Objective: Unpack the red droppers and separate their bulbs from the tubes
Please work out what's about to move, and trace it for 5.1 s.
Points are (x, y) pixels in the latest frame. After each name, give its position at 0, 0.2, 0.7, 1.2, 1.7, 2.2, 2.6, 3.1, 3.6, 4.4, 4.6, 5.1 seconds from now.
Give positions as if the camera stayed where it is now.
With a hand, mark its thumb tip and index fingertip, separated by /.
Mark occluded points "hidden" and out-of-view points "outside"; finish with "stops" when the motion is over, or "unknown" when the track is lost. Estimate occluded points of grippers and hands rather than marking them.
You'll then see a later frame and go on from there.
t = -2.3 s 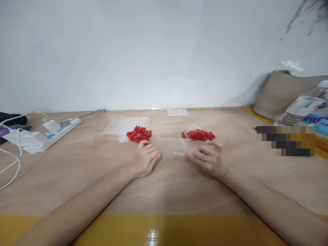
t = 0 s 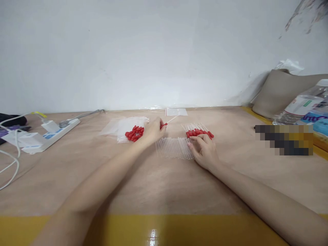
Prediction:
red rubber bulb: (163, 125) (157, 145) (164, 156) (166, 159) (164, 163) (145, 147) (134, 137) hidden hidden hidden hidden hidden
clear dropper tube: (173, 119) (170, 143) (174, 156) (173, 160) (172, 164) (181, 140) (186, 146) hidden hidden hidden hidden hidden
red rubber bulb: hidden hidden hidden hidden hidden hidden hidden hidden hidden (189, 133) (188, 131) (164, 144)
left hand: (166, 127)/(163, 128) (159, 145)/(156, 145) (166, 157)/(165, 155) (168, 160)/(168, 159) (165, 163)/(165, 164) (138, 137)/(144, 136) (137, 139)/(137, 136) (141, 139)/(141, 137) (144, 140)/(145, 138) (192, 136)/(192, 134) (190, 132)/(191, 132) (161, 147)/(165, 143)
right hand: (190, 144)/(190, 138) (190, 145)/(189, 135) (176, 157)/(174, 155) (175, 160)/(176, 161) (178, 162)/(174, 165) (189, 146)/(184, 141) (189, 143)/(188, 144) (182, 149)/(183, 147) (182, 153)/(182, 148) (201, 136)/(202, 139) (201, 137)/(202, 140) (186, 144)/(183, 135)

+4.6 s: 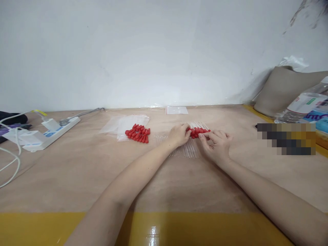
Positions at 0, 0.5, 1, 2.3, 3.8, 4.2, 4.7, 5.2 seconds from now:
red rubber bulb: (189, 130) (164, 142) (161, 152) hidden (128, 128) hidden hidden hidden
clear dropper tube: hidden (176, 138) (172, 152) (175, 151) hidden hidden hidden hidden
red rubber bulb: hidden hidden hidden hidden hidden (195, 128) (175, 145) (172, 155)
clear dropper tube: hidden hidden hidden hidden hidden (188, 124) (164, 145) (164, 154)
left hand: (190, 131)/(191, 130) (161, 145)/(164, 142) (162, 158)/(165, 149) (150, 150)/(152, 155) (133, 124)/(132, 126) (151, 135)/(150, 135) (161, 146)/(163, 141) (159, 153)/(162, 152)
right hand: (201, 135)/(202, 139) (186, 142)/(183, 134) (176, 152)/(174, 154) (183, 152)/(178, 152) (193, 132)/(194, 130) (197, 130)/(193, 128) (179, 148)/(175, 144) (171, 157)/(170, 156)

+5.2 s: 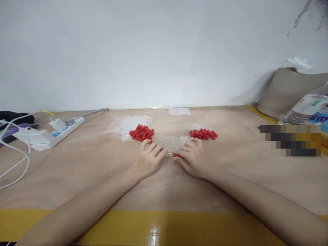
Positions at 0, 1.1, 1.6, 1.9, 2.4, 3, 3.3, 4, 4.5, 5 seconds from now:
red rubber bulb: (176, 155) hidden (168, 159) (167, 160) (148, 143) (132, 129) hidden hidden hidden hidden
clear dropper tube: (169, 154) (173, 152) (174, 159) (174, 160) (184, 133) (180, 145) hidden hidden hidden hidden
red rubber bulb: hidden hidden hidden hidden hidden hidden hidden hidden (203, 132) (169, 154)
left hand: (164, 153)/(166, 152) (168, 153)/(170, 150) (169, 156)/(167, 163) (169, 154)/(167, 166) (139, 131)/(144, 135) (135, 128)/(134, 128) (142, 133)/(142, 132) (143, 134)/(143, 130) (145, 135)/(145, 133) (172, 143)/(175, 147)
right hand: (175, 157)/(174, 156) (178, 154)/(172, 154) (181, 157)/(176, 159) (183, 160)/(174, 162) (192, 140)/(186, 135) (182, 145)/(180, 147) (177, 152)/(179, 150) (191, 137)/(191, 136) (205, 130)/(203, 132) (174, 157)/(171, 153)

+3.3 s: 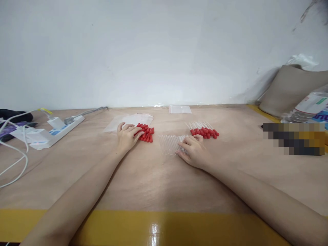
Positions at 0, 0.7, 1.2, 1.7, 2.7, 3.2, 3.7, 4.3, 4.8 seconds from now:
red rubber bulb: hidden hidden (204, 130) (170, 153) (166, 157) (137, 126) (141, 126) hidden hidden
clear dropper tube: hidden hidden hidden (164, 138) (173, 157) (183, 137) (181, 145) hidden hidden
left hand: (142, 131)/(142, 131) (143, 133)/(143, 129) (145, 134)/(145, 132) (173, 142)/(176, 146) (167, 154)/(164, 162) (135, 130)/(140, 125) (139, 131)/(143, 127) (147, 137)/(149, 133) (150, 138)/(151, 136)
right hand: (178, 151)/(180, 149) (192, 136)/(192, 135) (206, 129)/(205, 131) (175, 156)/(172, 152) (182, 157)/(177, 158) (190, 140)/(184, 138) (181, 145)/(180, 146) (175, 155)/(178, 149) (205, 127)/(206, 131)

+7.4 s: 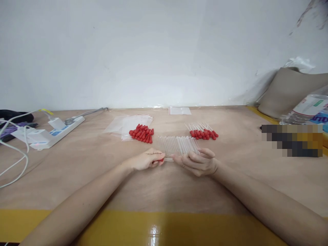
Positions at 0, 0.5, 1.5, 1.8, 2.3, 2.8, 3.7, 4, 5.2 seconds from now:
red rubber bulb: (161, 160) (126, 124) hidden hidden hidden hidden hidden hidden hidden
clear dropper tube: (171, 159) (180, 138) hidden hidden hidden hidden hidden hidden hidden
red rubber bulb: hidden hidden hidden hidden (196, 131) (168, 151) (169, 148) (167, 153) (131, 129)
clear dropper tube: hidden hidden hidden hidden hidden (169, 135) (175, 149) (174, 151) (173, 145)
left hand: (165, 154)/(158, 165) (133, 124)/(133, 123) (153, 138)/(151, 136) (153, 139)/(153, 133) (155, 139)/(155, 134) (173, 139)/(176, 142) (171, 149)/(169, 153) (169, 147)/(167, 157) (132, 126)/(131, 129)
right hand: (184, 158)/(173, 163) (187, 142)/(182, 140) (173, 153)/(177, 149) (182, 140)/(185, 137) (198, 132)/(197, 134) (175, 153)/(171, 148) (178, 149)/(178, 150) (182, 149)/(176, 153) (175, 148)/(176, 149)

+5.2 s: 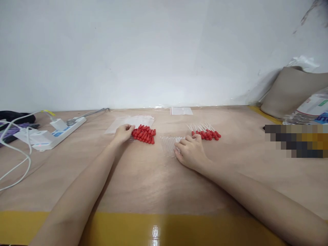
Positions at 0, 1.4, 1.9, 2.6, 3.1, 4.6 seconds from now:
red rubber bulb: hidden (211, 128) (199, 118) (177, 143) (177, 146) (196, 128)
clear dropper tube: hidden hidden (188, 127) (172, 144) (171, 146) (173, 148)
left hand: (134, 126)/(133, 129) (181, 157)/(182, 148) (172, 143)/(174, 134) (168, 144)/(172, 142) (169, 145)/(168, 148) (176, 152)/(177, 147)
right hand: (177, 148)/(179, 149) (213, 130)/(206, 133) (194, 124)/(193, 123) (175, 144)/(173, 151) (176, 147)/(176, 148) (193, 130)/(190, 125)

